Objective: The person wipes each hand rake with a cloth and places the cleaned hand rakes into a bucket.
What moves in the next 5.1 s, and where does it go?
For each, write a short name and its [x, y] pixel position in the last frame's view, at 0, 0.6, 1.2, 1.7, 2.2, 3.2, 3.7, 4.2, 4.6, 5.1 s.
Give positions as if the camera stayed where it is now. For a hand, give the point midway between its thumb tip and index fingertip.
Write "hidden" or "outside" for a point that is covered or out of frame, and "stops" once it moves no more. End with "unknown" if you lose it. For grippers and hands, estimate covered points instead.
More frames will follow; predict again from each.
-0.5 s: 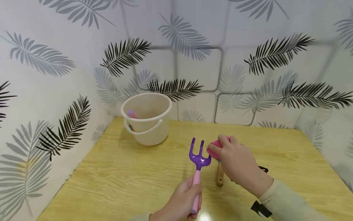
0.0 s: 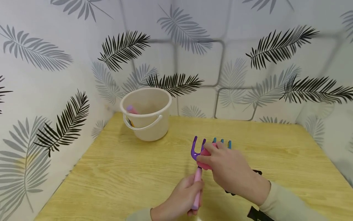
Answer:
pink cloth: [206, 160] [207, 161] [202, 150] [215, 157] [206, 157] [209, 157] [207, 145] [207, 142] [199, 155] [200, 140]
right hand: [207, 159] [208, 163] [203, 152] [214, 157] [208, 157] [210, 157] [206, 147] [205, 145] [201, 155] [200, 143]

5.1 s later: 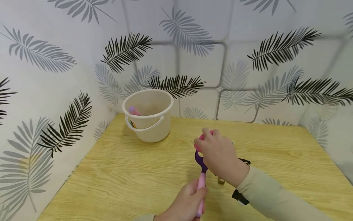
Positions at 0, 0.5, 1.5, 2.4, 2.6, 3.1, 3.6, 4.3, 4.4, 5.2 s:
pink cloth: [202, 141] [199, 149] [214, 162] [213, 160] [216, 157] [221, 140] [210, 162] [209, 162] [207, 163] [210, 149]
right hand: [202, 144] [200, 150] [215, 163] [214, 160] [216, 158] [216, 145] [211, 163] [211, 162] [210, 164] [211, 152]

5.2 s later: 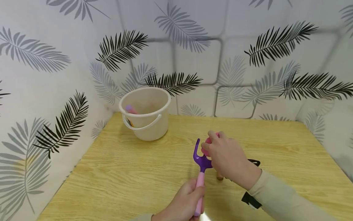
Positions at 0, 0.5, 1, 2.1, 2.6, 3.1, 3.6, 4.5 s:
pink cloth: [208, 146] [206, 149] [199, 152] [201, 156] [210, 159] [208, 163] [202, 154] [212, 159]
right hand: [208, 149] [206, 150] [200, 152] [203, 155] [212, 161] [211, 165] [205, 156] [213, 160]

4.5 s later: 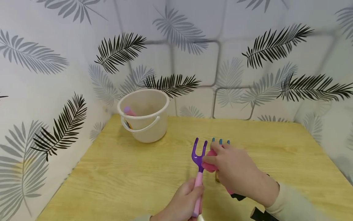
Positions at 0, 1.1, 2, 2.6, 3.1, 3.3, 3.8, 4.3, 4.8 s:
purple hand rake with pink handle: [200, 176] [200, 174] [202, 177] [205, 182] [202, 179] [199, 175] [201, 178] [201, 177] [198, 174]
pink cloth: [211, 160] [209, 159] [209, 144] [203, 154] [201, 153] [204, 159] [207, 162] [204, 156] [217, 152]
left hand: [203, 183] [204, 180] [206, 185] [208, 189] [206, 186] [205, 183] [205, 184] [205, 185] [202, 183]
right hand: [212, 161] [210, 160] [211, 147] [205, 154] [202, 154] [205, 159] [211, 163] [206, 157] [215, 153]

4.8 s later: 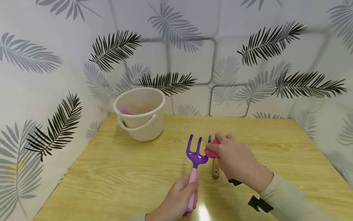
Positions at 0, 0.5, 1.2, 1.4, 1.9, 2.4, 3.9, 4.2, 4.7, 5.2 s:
purple hand rake with pink handle: [194, 171] [195, 173] [195, 171] [196, 171] [197, 174] [189, 161] [191, 167] [189, 165] [190, 167] [192, 169]
pink cloth: [213, 149] [213, 150] [208, 152] [203, 157] [207, 145] [216, 139] [206, 148] [205, 150] [204, 150] [200, 144]
left hand: [199, 180] [199, 181] [199, 178] [200, 178] [200, 181] [193, 166] [199, 170] [198, 168] [198, 169] [198, 171]
right hand: [211, 151] [211, 151] [208, 153] [203, 155] [207, 145] [209, 139] [202, 146] [201, 148] [201, 148] [199, 145]

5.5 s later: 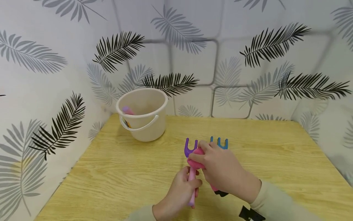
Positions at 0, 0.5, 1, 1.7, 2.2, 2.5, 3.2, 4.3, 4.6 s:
purple hand rake with pink handle: [192, 172] [197, 173] [196, 172] [193, 171] [194, 172] [197, 176] [198, 169] [199, 172] [201, 173]
pink cloth: [197, 158] [198, 143] [207, 143] [200, 157] [193, 155] [192, 153] [200, 148] [204, 150] [213, 144]
right hand: [199, 157] [197, 145] [205, 144] [201, 156] [195, 159] [194, 157] [202, 149] [205, 151] [213, 144]

